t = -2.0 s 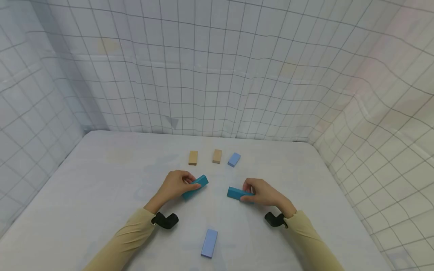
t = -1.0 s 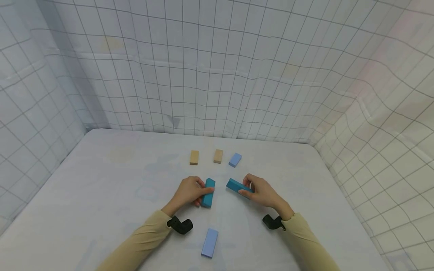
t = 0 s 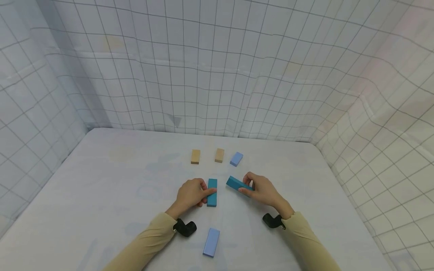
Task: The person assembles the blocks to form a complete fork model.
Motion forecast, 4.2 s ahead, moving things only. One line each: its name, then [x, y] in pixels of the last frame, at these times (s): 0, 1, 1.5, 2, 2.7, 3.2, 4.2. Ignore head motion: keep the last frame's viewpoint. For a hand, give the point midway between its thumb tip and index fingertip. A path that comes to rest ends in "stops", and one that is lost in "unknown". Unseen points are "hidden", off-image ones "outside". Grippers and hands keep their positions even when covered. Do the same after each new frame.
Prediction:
long teal block: [239, 186] [223, 173] [218, 172] [215, 172] stops
right hand: [234, 187] [219, 172] [214, 169] [211, 169] [212, 173] stops

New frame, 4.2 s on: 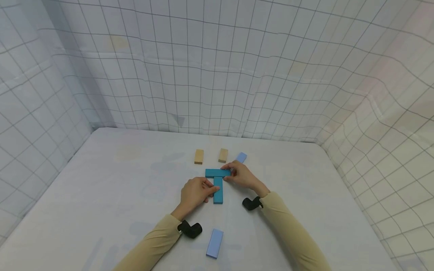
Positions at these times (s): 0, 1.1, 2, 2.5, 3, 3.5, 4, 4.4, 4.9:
right hand: [216, 174] [217, 174] [217, 174] [216, 174] [217, 174] [223, 175] [224, 196] [216, 218] [211, 236]

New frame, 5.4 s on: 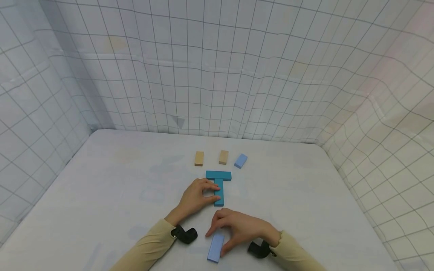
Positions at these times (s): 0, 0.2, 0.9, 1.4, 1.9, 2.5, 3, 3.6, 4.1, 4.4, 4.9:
large light blue block: [216, 248] [216, 248] [218, 237] [223, 230] [230, 222] [232, 223] [231, 225] [225, 223] [223, 221] stops
right hand: [207, 244] [208, 247] [210, 239] [213, 231] [215, 222] [221, 223] [223, 224] [217, 224] [214, 221] stops

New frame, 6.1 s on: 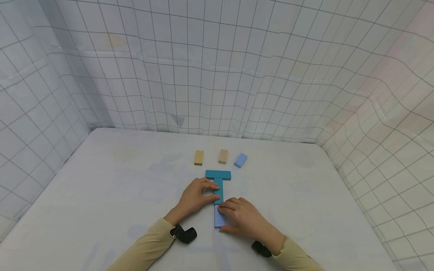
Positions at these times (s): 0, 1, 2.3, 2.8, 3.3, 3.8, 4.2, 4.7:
left hand: [213, 194] [213, 194] [213, 194] [213, 195] [214, 197] [215, 199] stops
right hand: [211, 220] [211, 218] [217, 224] [219, 226] stops

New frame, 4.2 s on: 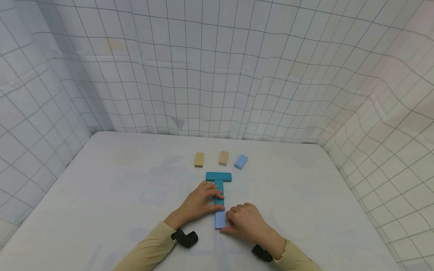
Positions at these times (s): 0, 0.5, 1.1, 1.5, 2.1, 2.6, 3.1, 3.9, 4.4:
right hand: [221, 229] [220, 229] [220, 230] [221, 227] [226, 201] [228, 182] [227, 171] [229, 165] [231, 165]

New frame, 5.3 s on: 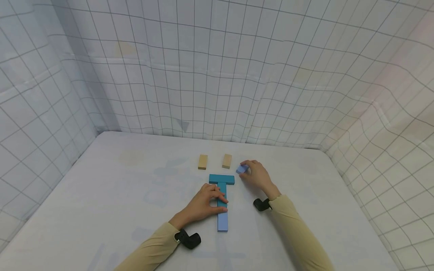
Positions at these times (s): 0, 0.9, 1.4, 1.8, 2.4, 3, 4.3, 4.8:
right hand: [234, 170] [230, 171] [230, 171] [229, 171] [229, 172] [229, 172] [224, 165] [222, 168]

